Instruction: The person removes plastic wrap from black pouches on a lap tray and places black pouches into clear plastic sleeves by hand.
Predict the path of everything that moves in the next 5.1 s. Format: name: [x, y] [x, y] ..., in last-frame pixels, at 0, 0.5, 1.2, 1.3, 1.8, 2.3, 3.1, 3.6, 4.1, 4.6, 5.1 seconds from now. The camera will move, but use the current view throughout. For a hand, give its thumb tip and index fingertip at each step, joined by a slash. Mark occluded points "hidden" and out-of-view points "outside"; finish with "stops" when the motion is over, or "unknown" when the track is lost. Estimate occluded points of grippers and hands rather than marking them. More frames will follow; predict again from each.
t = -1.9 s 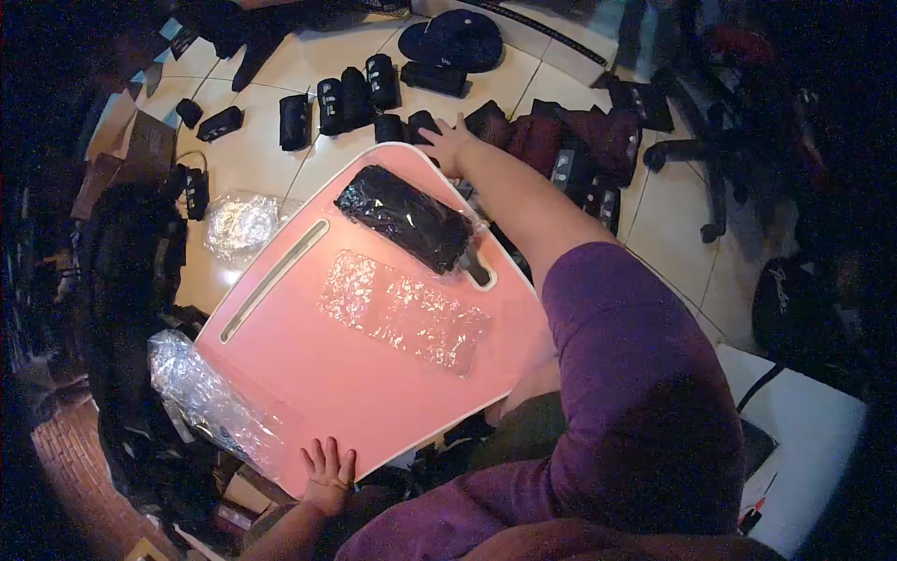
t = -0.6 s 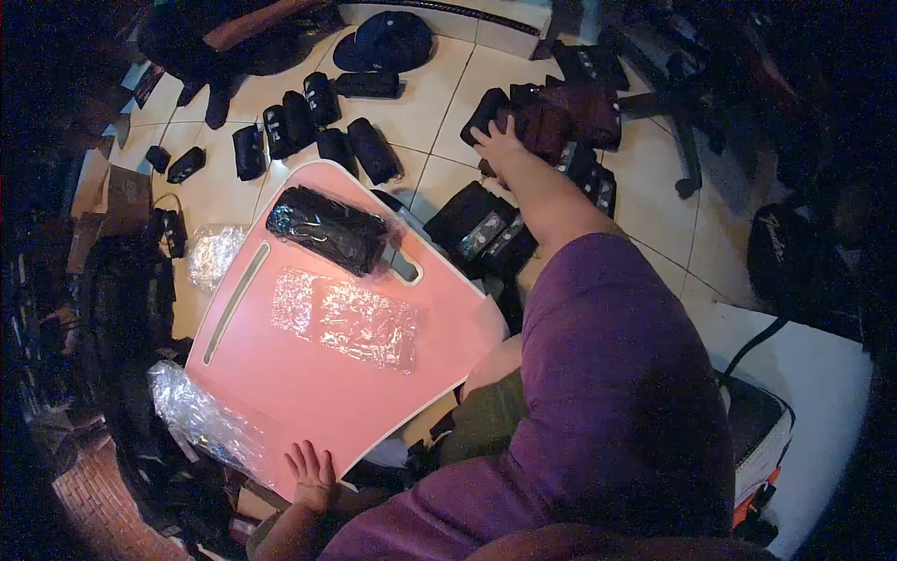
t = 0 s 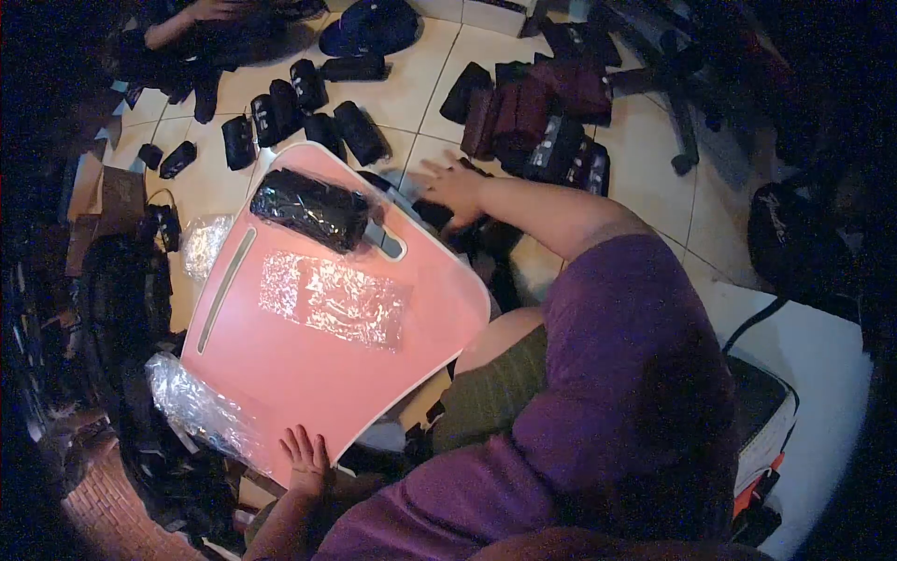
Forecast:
dark blue cloth: hidden hidden hidden hidden hidden hidden hidden hidden [438, 452] [410, 490] [383, 543]
stack of flat black pouches: [451, 203] [466, 190] [506, 164] [510, 155] [517, 143] [511, 152] stops
flat black pouch with label: [540, 228] [540, 228] [540, 228] [540, 228] [540, 228] [552, 201] [571, 177] stops
left hand: [322, 455]/[316, 435] [322, 455]/[317, 434] [319, 454]/[314, 433] [319, 452]/[314, 433] [320, 455]/[313, 433] [319, 455]/[314, 433] [315, 452]/[312, 433] [329, 467]/[313, 435] [420, 554]/[414, 517] outside outside
right hand: [446, 223]/[416, 191] [471, 238]/[445, 225] [516, 206]/[486, 191] [521, 197]/[492, 182] [525, 183]/[501, 168] [546, 252]/[522, 239] [509, 273]/[494, 256] [510, 248]/[510, 228] [330, 421]/[302, 362] outside outside

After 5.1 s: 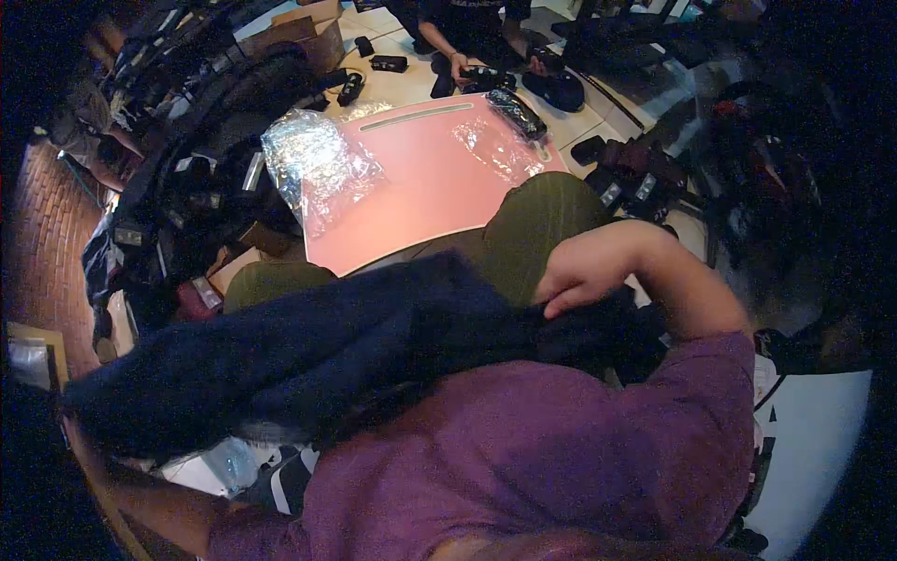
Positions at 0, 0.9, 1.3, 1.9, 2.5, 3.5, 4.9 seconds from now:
pink lap tray: [423, 175] [423, 175] [423, 175] [434, 190] [442, 217] [442, 198] [443, 170]
dark blue cloth: [371, 351] [438, 287] [453, 301] stops
stack of clear plastic sleeves: [320, 165] [320, 165] [320, 165] [320, 165] [320, 165] [348, 163] [379, 159]
left hand: [77, 411]/[79, 387] [220, 344]/[216, 329] [346, 325]/[341, 286] [356, 181]/[353, 179] [323, 202]/[302, 176] [366, 252]/[346, 201] [387, 236]/[369, 194]
right hand: [557, 321]/[562, 304] [657, 188]/[650, 186] [589, 135]/[581, 127] [521, 86]/[529, 87] [556, 237]/[563, 243] [535, 126]/[537, 124] [555, 57]/[541, 42]

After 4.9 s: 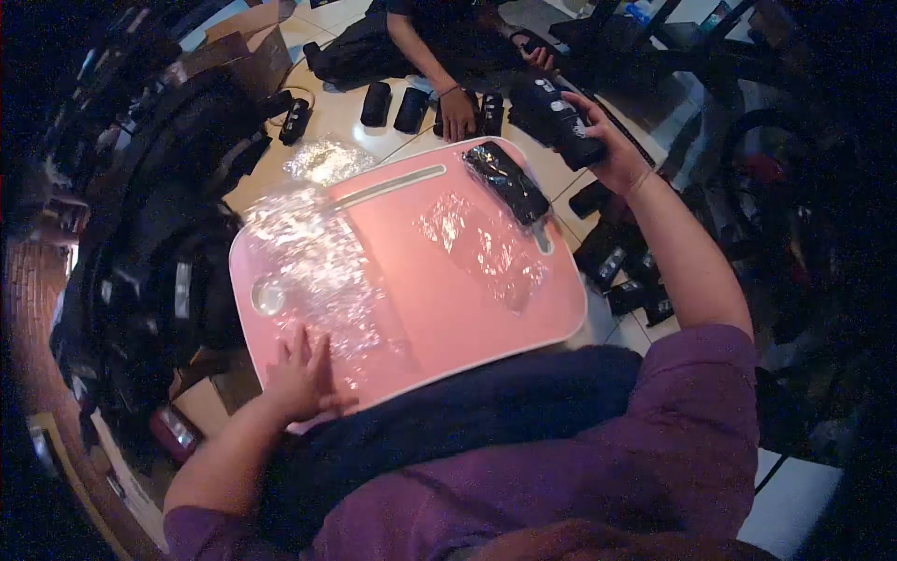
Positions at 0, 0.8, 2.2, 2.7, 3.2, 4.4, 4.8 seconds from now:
pink lap tray: [409, 273] [360, 333] stops
black pouch with white logos: [563, 121] [322, 499] [331, 475] [331, 471] [330, 472] [337, 473] [349, 478]
stack of clear plastic sleeves: [322, 280] [261, 433] stops
left hand: [347, 407]/[317, 338] [370, 539]/[342, 445] [329, 486]/[306, 419] [329, 482]/[304, 415] [328, 484]/[305, 413] [329, 482]/[309, 417] [328, 488]/[300, 413]
right hand: [587, 132]/[563, 95] [352, 518]/[347, 421] [388, 477]/[363, 408] [389, 473]/[367, 405] [386, 474]/[361, 408] [389, 481]/[365, 414] [402, 477]/[370, 418]

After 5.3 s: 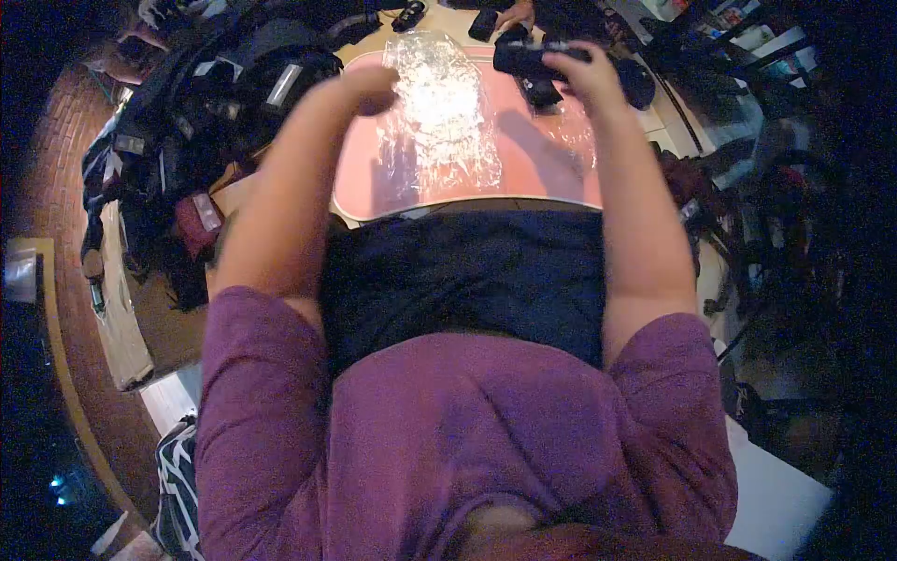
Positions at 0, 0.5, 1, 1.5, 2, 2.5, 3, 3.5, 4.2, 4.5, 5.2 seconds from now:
black pouch with white logos: [540, 60] [505, 96] [496, 106] stops
stack of clear plastic sleeves: [439, 109] [394, 108] [389, 103] [382, 100] [379, 103] [374, 113] [375, 114] [387, 107] stops
clear plastic sleeve: hidden hidden hidden hidden [424, 130] [420, 136] [445, 142] [501, 79] [500, 79] [496, 81] [490, 83]
left hand: [394, 105]/[391, 88] [422, 158]/[390, 116] [429, 178]/[417, 121] [418, 153]/[417, 126] [420, 145]/[423, 124] [406, 144]/[405, 116] [401, 144]/[400, 117] [417, 64]/[466, 77] [447, 80]/[446, 76] [426, 59]/[438, 61] [446, 75]/[444, 66]
right hand: [546, 59]/[568, 48] [497, 107]/[532, 91] [497, 131]/[501, 131] [441, 163]/[430, 154] [459, 177]/[443, 149] [452, 149]/[446, 146] [499, 136]/[492, 134] [560, 67]/[549, 69] [554, 56]/[550, 66] [555, 50]/[549, 56] [547, 69]/[541, 56]

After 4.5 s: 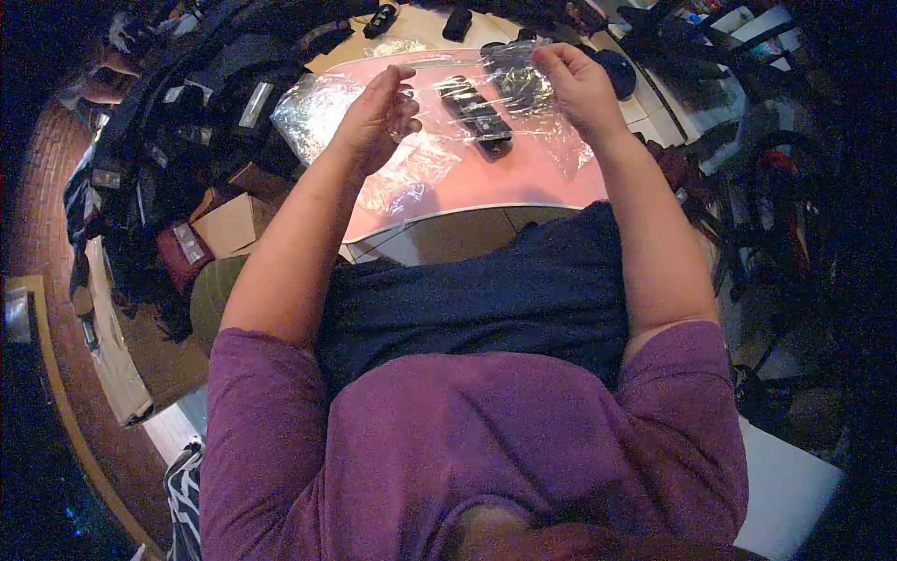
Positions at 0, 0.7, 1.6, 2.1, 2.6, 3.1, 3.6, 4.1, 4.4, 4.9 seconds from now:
black pouch with white logos: [475, 115] [475, 115] [475, 115] [475, 115] [475, 115] [491, 105] [551, 88] [565, 86] [577, 79] [584, 86]
stack of clear plastic sleeves: [353, 133] [353, 133] [353, 133] [353, 133] [353, 133] [353, 133] [353, 133] [369, 112] [354, 129] [338, 121]
clear plastic sleeve: [474, 91] [468, 93] [512, 85] [493, 90] [420, 115] [411, 131] [431, 150] [426, 137] [406, 156] [421, 132]
left hand: [397, 72]/[410, 72] [420, 89]/[418, 77] [425, 120]/[426, 110] [423, 91]/[416, 75] [365, 80]/[368, 80] [380, 96]/[378, 95] [413, 142]/[415, 122] [439, 129]/[443, 132] [419, 149]/[417, 143] [451, 108]/[453, 109]
right hand: [536, 52]/[529, 60] [529, 74]/[521, 60] [592, 51]/[582, 62] [557, 47]/[538, 53] [497, 91]/[512, 86] [480, 117]/[493, 119] [544, 97]/[544, 92] [559, 97]/[562, 92] [575, 91]/[573, 88] [573, 90]/[574, 90]

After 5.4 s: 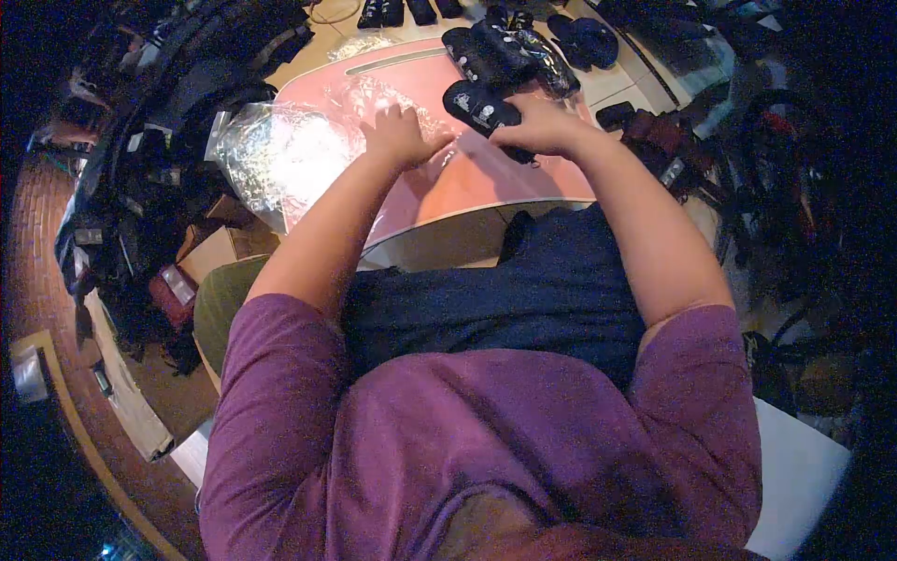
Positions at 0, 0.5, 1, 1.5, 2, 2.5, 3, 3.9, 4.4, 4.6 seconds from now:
black pouch with white logos: [488, 116] [460, 117] [458, 128] [465, 113] [467, 92] [453, 97] [431, 92] [413, 66] [402, 89] [369, 80]
clear plastic sleeve: [395, 123] [388, 122] [394, 130] [407, 117] [405, 64] [383, 45] [371, 26] [418, 67] [408, 93] [377, 85]
left hand: [446, 139]/[407, 116] [415, 142]/[409, 121] [412, 103]/[406, 95] [426, 96]/[422, 90] [434, 75]/[413, 52] [424, 57]/[428, 45] [388, 50]/[461, 64] [382, 60]/[451, 61] [394, 74]/[423, 82] [365, 71]/[388, 72]
right hand: [497, 142]/[506, 118] [472, 143]/[478, 105] [482, 160]/[470, 110] [478, 143]/[488, 79] [475, 120]/[480, 65] [461, 122]/[478, 62] [461, 149]/[448, 73] [467, 96]/[473, 69] [470, 122]/[463, 97] [499, 109]/[486, 90]

